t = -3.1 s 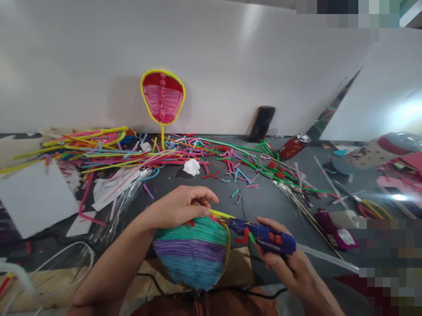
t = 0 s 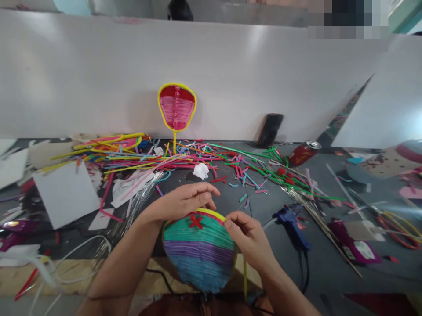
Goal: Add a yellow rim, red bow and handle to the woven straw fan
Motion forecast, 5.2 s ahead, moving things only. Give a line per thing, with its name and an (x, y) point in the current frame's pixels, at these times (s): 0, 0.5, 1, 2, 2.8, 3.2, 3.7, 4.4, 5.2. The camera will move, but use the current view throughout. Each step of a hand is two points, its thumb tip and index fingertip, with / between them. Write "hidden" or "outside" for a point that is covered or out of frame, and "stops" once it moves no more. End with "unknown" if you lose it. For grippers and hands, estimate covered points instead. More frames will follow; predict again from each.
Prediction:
teal and purple striped woven fan: (199, 250) (198, 251) (198, 250) (199, 246) (200, 250) (206, 245) (201, 247) (200, 239) (199, 242)
blue hot glue gun: (289, 224) (289, 224) (289, 224) (289, 224) (289, 224) (289, 224) (289, 224) (288, 220) (307, 229)
yellow pipe cleaner rim: (218, 215) (218, 215) (217, 214) (223, 218) (225, 223) (222, 209) (221, 210) (227, 210) (228, 207)
left hand: (213, 198)/(218, 198) (209, 210)/(211, 192) (198, 209)/(205, 191) (215, 211)/(217, 211) (222, 217)/(219, 221) (224, 207)/(215, 211) (218, 206)/(210, 209) (218, 200)/(211, 204) (216, 202)/(212, 206)
right hand: (224, 221)/(226, 230) (223, 220)/(225, 228) (222, 219)/(225, 227) (229, 220)/(223, 230) (227, 222)/(223, 231) (224, 209)/(223, 219) (231, 211)/(223, 211) (288, 223)/(293, 211) (308, 233)/(293, 232)

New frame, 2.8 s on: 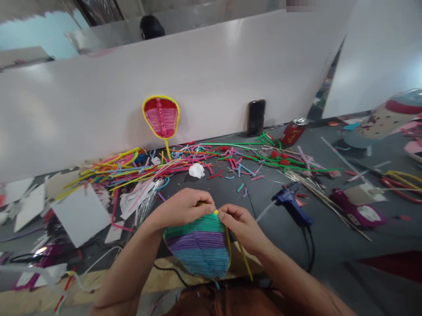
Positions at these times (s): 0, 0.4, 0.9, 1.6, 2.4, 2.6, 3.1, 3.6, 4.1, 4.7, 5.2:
blue hot glue gun: (290, 201) (290, 201) (290, 201) (287, 201) (302, 206) (274, 211) (246, 203) (246, 204) (255, 207) (297, 206) (296, 210)
yellow pipe cleaner rim: (218, 213) (213, 201) (216, 203) (223, 202) (222, 199) (221, 197) (211, 197) (210, 198) (213, 197) (217, 197) (215, 201)
left hand: (213, 209)/(214, 213) (213, 199)/(207, 204) (212, 200)/(207, 204) (212, 194)/(208, 200) (210, 196)/(209, 201) (210, 194)/(207, 202) stops
right hand: (218, 212)/(219, 222) (214, 200)/(216, 210) (223, 201)/(219, 203) (287, 203)/(291, 191) (299, 208)/(288, 210) (272, 218)/(261, 215) (240, 213)/(237, 220) (238, 214)/(239, 221) (248, 218)/(247, 219) (299, 201)/(290, 189) (228, 208)/(218, 201)

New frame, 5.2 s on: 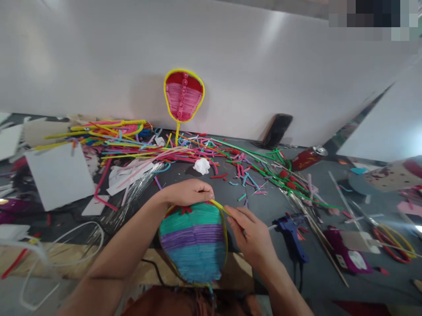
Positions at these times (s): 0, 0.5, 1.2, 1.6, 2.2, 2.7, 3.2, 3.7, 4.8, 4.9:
teal and purple striped woven fan: (193, 240) (193, 240) (193, 241) (192, 241) (194, 245) (195, 249) (201, 251) (203, 253) (201, 247) (201, 245)
yellow pipe cleaner rim: (220, 205) (218, 208) (218, 210) (219, 213) (222, 219) (220, 212) (226, 211) stops
left hand: (217, 198)/(208, 206) (216, 198)/(210, 205) (218, 203)/(211, 206) (218, 212)/(213, 212) (220, 217)/(215, 217) (206, 186)/(205, 191) (188, 232)/(192, 214) (191, 234)/(196, 214) (201, 192)/(201, 206) (202, 186)/(206, 197)
right hand: (232, 217)/(222, 207) (225, 229)/(219, 213) (225, 228)/(218, 213) (223, 229)/(215, 213) (222, 221)/(221, 228) (225, 225)/(227, 231) (234, 228)/(234, 230) (237, 232)/(237, 231) (233, 228)/(232, 235) (232, 227)/(232, 234)

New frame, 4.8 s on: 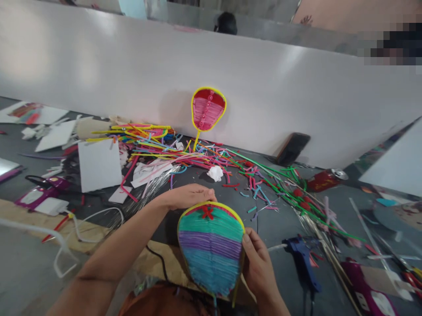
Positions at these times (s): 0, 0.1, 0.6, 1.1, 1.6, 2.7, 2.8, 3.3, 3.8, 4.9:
teal and purple striped woven fan: (211, 246) (211, 244) (208, 244) (211, 242) (210, 241) (201, 238) (201, 239) (200, 240) (199, 241) (198, 243)
blue hot glue gun: (300, 256) (300, 256) (300, 256) (300, 256) (300, 256) (302, 249) (302, 250) (286, 261) (248, 246) (250, 247)
yellow pipe cleaner rim: (239, 218) (239, 217) (237, 218) (240, 221) (238, 226) (226, 216) (227, 217) (226, 217) stops
left hand: (217, 193)/(214, 207) (218, 188)/(219, 200) (244, 204)/(240, 209) (231, 225)/(246, 224) (231, 215)/(234, 219) (214, 206)/(215, 207) (214, 207)/(215, 208) (214, 209)/(216, 209) (215, 211)/(217, 211) (214, 213)/(218, 213)
right hand: (243, 233)/(241, 241) (242, 233)/(240, 240) (240, 230)/(238, 236) (242, 227)/(238, 234) (243, 227)/(234, 232) (300, 252)/(309, 247) (300, 252)/(309, 247) (284, 269)/(279, 246) (244, 257)/(241, 235) (245, 256)/(241, 242)

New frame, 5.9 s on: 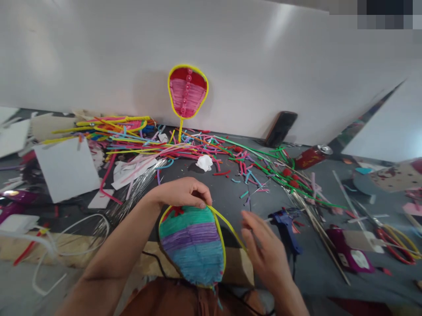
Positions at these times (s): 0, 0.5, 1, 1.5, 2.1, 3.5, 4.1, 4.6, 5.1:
teal and purple striped woven fan: (192, 241) (190, 241) (189, 242) (188, 242) (187, 243) (193, 243) (221, 243) (243, 205) (211, 244)
yellow pipe cleaner rim: (217, 212) (216, 216) (214, 216) (214, 220) (214, 220) (210, 208) (254, 224) (271, 193) (231, 212)
left hand: (205, 208)/(210, 208) (206, 208)/(210, 208) (209, 209)/(212, 208) (210, 208)/(216, 205) (212, 204)/(215, 205) (207, 216)/(211, 197) (176, 287)/(157, 214) outside (173, 245)/(172, 201)
right hand: (249, 229)/(242, 213) (224, 235)/(215, 220) (225, 236)/(214, 222) (223, 237)/(214, 225) (217, 243)/(213, 225) (215, 225)/(209, 210) (245, 220)/(241, 200) (269, 212)/(269, 196) (237, 235)/(233, 213)

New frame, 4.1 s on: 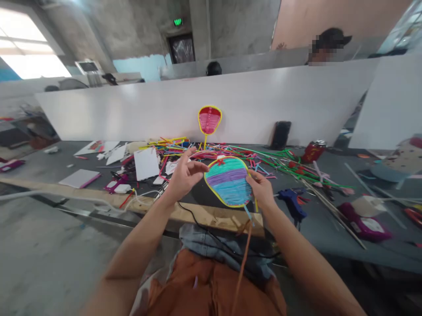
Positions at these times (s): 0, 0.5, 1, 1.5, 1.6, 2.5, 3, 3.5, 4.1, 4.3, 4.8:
teal and purple striped woven fan: (228, 181) (248, 175) (224, 192) (213, 200) (213, 198) (216, 202) stops
blue hot glue gun: (291, 202) (291, 202) (291, 202) (291, 202) (291, 202) (291, 202) (291, 202) (292, 197) (261, 196) (252, 192) (244, 191)
yellow pipe cleaner rim: (246, 168) (265, 163) (236, 172) (221, 179) (221, 179) (225, 185) (227, 185) (229, 186) (227, 185) (226, 184) (222, 182)
left hand: (204, 174)/(197, 149) (220, 262)/(238, 233) (203, 166)/(202, 153) (215, 174)/(219, 172) (216, 181)/(220, 176) (218, 184)/(222, 184) stops
right hand: (245, 176)/(245, 170) (263, 173)/(267, 168) (240, 181)/(239, 175) (224, 185)/(221, 181) (224, 185)/(221, 181) (228, 189)/(223, 185) (255, 183)/(255, 177) (285, 197)/(297, 194) (259, 194)/(255, 201) (250, 192)/(246, 198) (241, 191)/(239, 198)

